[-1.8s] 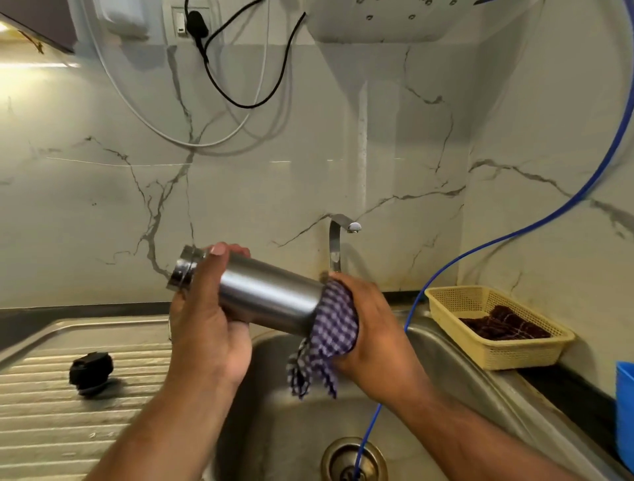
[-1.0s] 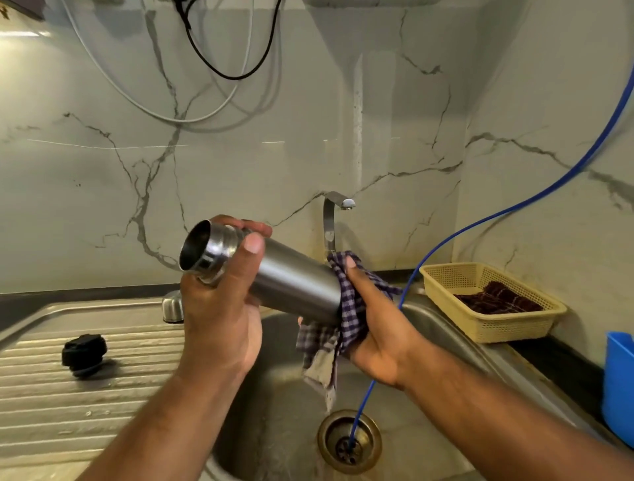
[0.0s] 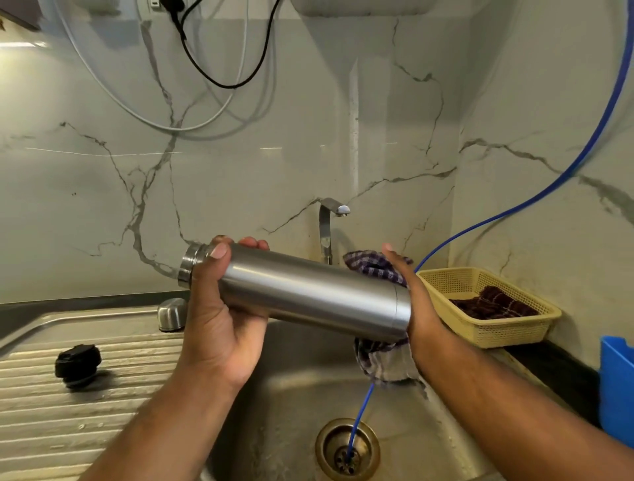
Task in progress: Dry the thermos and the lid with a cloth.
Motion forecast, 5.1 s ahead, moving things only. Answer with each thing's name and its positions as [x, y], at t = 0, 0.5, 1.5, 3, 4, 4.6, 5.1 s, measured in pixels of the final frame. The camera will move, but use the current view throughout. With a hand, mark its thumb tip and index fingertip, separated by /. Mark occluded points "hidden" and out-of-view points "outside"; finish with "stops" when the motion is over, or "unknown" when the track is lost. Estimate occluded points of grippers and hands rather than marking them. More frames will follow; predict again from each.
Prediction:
stainless steel thermos: [299, 291] [287, 304] [359, 337] outside outside outside outside
purple checkered cloth: [381, 347] [315, 341] [397, 267] [362, 302] [341, 332] [332, 336] [360, 311]
black thermos stopper: [78, 365] [78, 365] [78, 365] [78, 365] [78, 365] [150, 309] [210, 262]
left hand: [233, 256]/[232, 245] [331, 301]/[310, 261] [371, 399]/[344, 339] [79, 322]/[24, 322] outside [113, 367]/[79, 347] [229, 291]/[198, 238]
right hand: [382, 244]/[356, 265] [289, 366]/[294, 277] [372, 249]/[374, 246] [358, 252]/[350, 259] [330, 277]/[323, 286] [318, 288]/[320, 290] [369, 251]/[349, 270]

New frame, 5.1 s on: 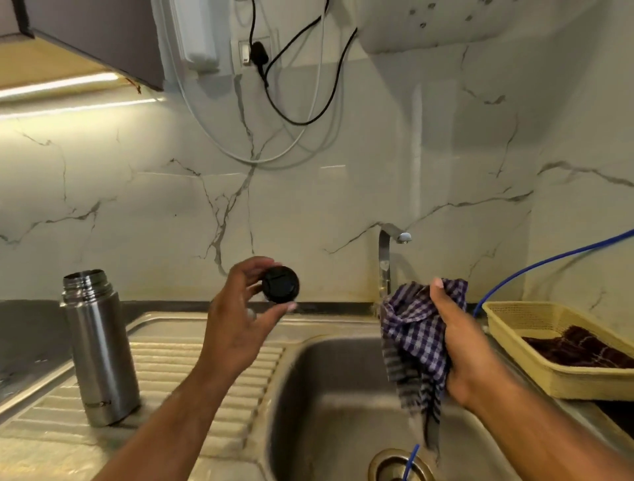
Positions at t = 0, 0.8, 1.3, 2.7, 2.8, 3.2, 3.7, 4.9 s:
purple checkered cloth: [418, 342] [440, 321] [376, 359] [375, 358] [372, 351] [394, 350] [361, 350] [371, 340]
black thermos stopper: [280, 285] [352, 325] hidden hidden hidden [365, 344] hidden [345, 322]
left hand: [296, 312]/[273, 264] [364, 343]/[355, 304] [372, 350]/[392, 344] [376, 343]/[396, 383] [370, 342]/[385, 369] [385, 350]/[383, 337] [348, 338]/[369, 346] [337, 321]/[356, 337]
right hand: [429, 283]/[407, 300] [469, 283]/[437, 282] [381, 338]/[374, 309] [396, 321]/[379, 321] [398, 314]/[384, 328] [406, 293]/[374, 316] [386, 358]/[348, 332] [386, 340]/[354, 305]

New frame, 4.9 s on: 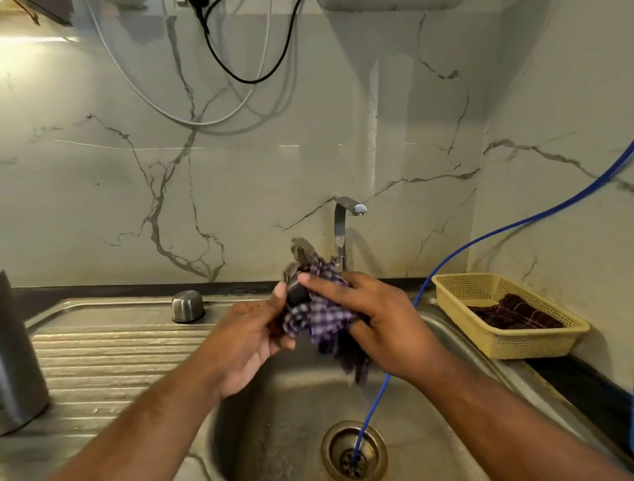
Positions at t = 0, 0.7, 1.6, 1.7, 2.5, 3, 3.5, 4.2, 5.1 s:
purple checkered cloth: [325, 312] [340, 314] [326, 348] [336, 347] [346, 324] [351, 331] [331, 343] [357, 353] [348, 323]
black thermos stopper: [297, 295] [301, 307] hidden hidden [319, 296] [299, 290] [311, 302] [327, 317] [320, 322]
left hand: [289, 294]/[309, 310] [299, 312]/[303, 303] [322, 326]/[322, 279] [324, 330]/[328, 282] [332, 310]/[342, 283] [306, 302]/[294, 265] [331, 357]/[305, 255] [340, 343]/[312, 275] [309, 303]/[323, 325]
right hand: [341, 312]/[307, 275] [343, 295]/[344, 275] [319, 298]/[320, 292] [337, 296]/[322, 304] [350, 270]/[326, 274] [352, 283]/[351, 279] [305, 308]/[313, 279] [331, 293]/[336, 298] [309, 341]/[325, 298]

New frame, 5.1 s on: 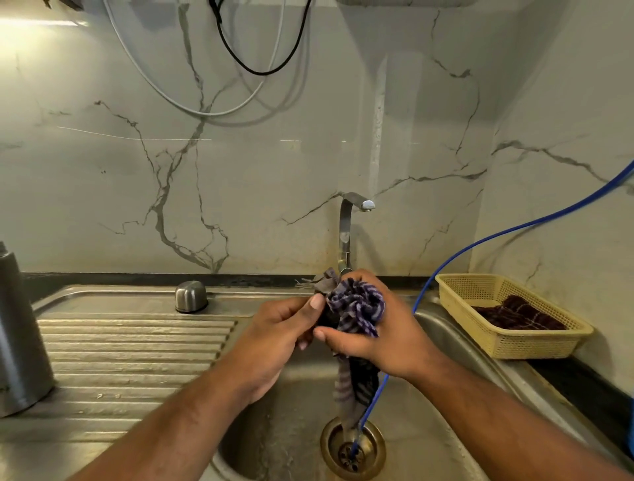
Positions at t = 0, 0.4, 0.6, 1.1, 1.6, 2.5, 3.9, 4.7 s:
purple checkered cloth: [355, 317] [347, 320] [358, 347] [354, 351] [357, 326] [343, 358] [317, 349] [323, 295]
black thermos stopper: [326, 315] [331, 305] [333, 300] [341, 284] [317, 302] [142, 304] [128, 323] [128, 323]
steel cup lid: [190, 297] [190, 297] [190, 297] [190, 297] [190, 297] [190, 297] [200, 295] [305, 319]
left hand: [317, 296]/[329, 318] [326, 297]/[321, 326] [326, 309]/[317, 331] [319, 314]/[328, 275] [332, 336]/[313, 274] [160, 304]/[139, 297] [211, 302]/[190, 289] [323, 324]/[316, 294]
right hand: [316, 333]/[332, 291] [313, 353]/[330, 300] [318, 341]/[315, 308] [323, 316]/[296, 310] [314, 318]/[331, 291] [314, 346]/[319, 308] [338, 342]/[305, 321] [329, 330]/[323, 272]

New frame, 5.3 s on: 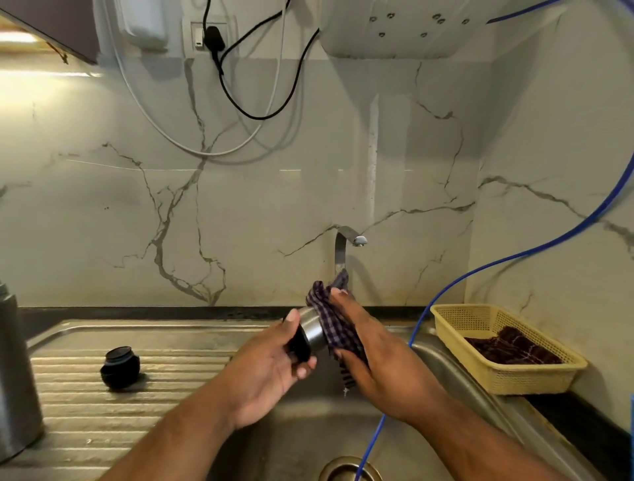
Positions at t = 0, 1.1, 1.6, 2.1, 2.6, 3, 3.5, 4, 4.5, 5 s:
purple checkered cloth: [337, 322] [323, 325] [333, 332] [347, 341] [354, 331] [341, 346] [357, 338] [350, 354] [351, 349] [342, 355]
steel cup lid: [308, 332] hidden hidden [324, 321] [331, 320] [320, 328] [328, 318] [324, 331] [328, 336] [327, 341]
left hand: [303, 314]/[321, 321] [300, 320]/[324, 330] [310, 320]/[338, 328] [321, 321]/[345, 332] [331, 323]/[341, 350] [319, 327]/[336, 326] [328, 336]/[345, 335] [337, 345]/[323, 374] [331, 334]/[340, 354] [333, 339]/[344, 352]
right hand: [336, 350]/[334, 289] [314, 368]/[303, 322] [317, 361]/[311, 317] [325, 332]/[326, 293] [323, 363]/[336, 288] [319, 393]/[320, 301] [332, 357]/[333, 294] [322, 379]/[325, 301] [325, 379]/[329, 305] [323, 379]/[319, 301]

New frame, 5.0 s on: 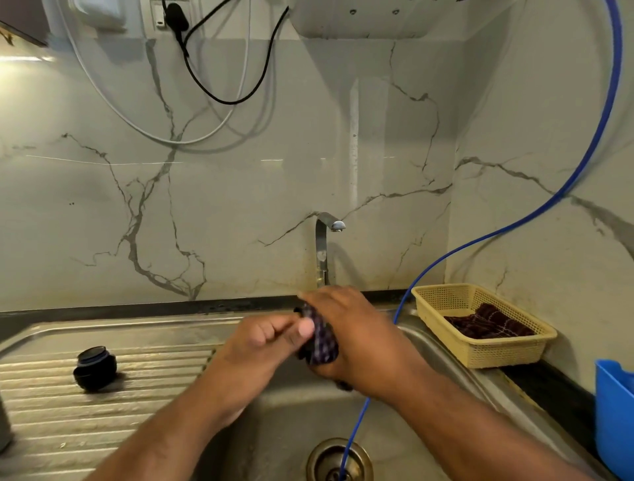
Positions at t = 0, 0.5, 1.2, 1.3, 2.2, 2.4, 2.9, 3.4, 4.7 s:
purple checkered cloth: [321, 340] [357, 391] [385, 415] [400, 405] [333, 343] [317, 363] [325, 370] [345, 365] [319, 346]
steel cup lid: [305, 327] [325, 346] [342, 367] [357, 370] [310, 334] [318, 295] [309, 325] [310, 319] [290, 312]
left hand: [310, 325]/[323, 336] [328, 375]/[328, 386] [351, 390]/[335, 412] [352, 387]/[355, 402] [300, 315]/[320, 321] [301, 304]/[325, 300] [295, 306]/[318, 310] [297, 311]/[320, 317] [286, 305]/[300, 304]
right hand: [303, 365]/[297, 288] [321, 396]/[308, 330] [348, 408]/[312, 348] [353, 383]/[322, 352] [298, 367]/[294, 297] [295, 317]/[305, 290] [285, 354]/[302, 292] [331, 288]/[310, 324] [303, 309]/[312, 283]

